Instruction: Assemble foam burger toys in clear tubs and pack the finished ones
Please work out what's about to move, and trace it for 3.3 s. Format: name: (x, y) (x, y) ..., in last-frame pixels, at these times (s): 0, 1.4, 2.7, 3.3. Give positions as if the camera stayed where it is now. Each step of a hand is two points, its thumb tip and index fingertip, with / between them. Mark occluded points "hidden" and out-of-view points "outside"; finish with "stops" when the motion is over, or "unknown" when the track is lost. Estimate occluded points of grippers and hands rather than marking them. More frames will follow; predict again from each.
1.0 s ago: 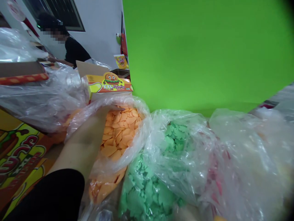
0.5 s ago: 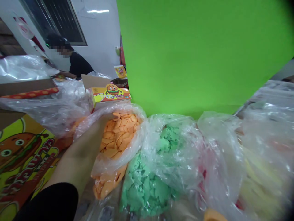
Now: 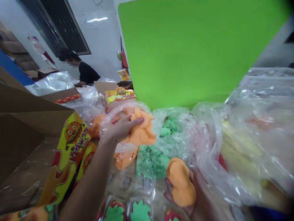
stack of orange foam slices: (181, 182) outside outside outside
left hand: (141, 119)/(142, 117) outside (140, 217)/(145, 207) outside
right hand: (195, 169)/(179, 164) outside outside outside

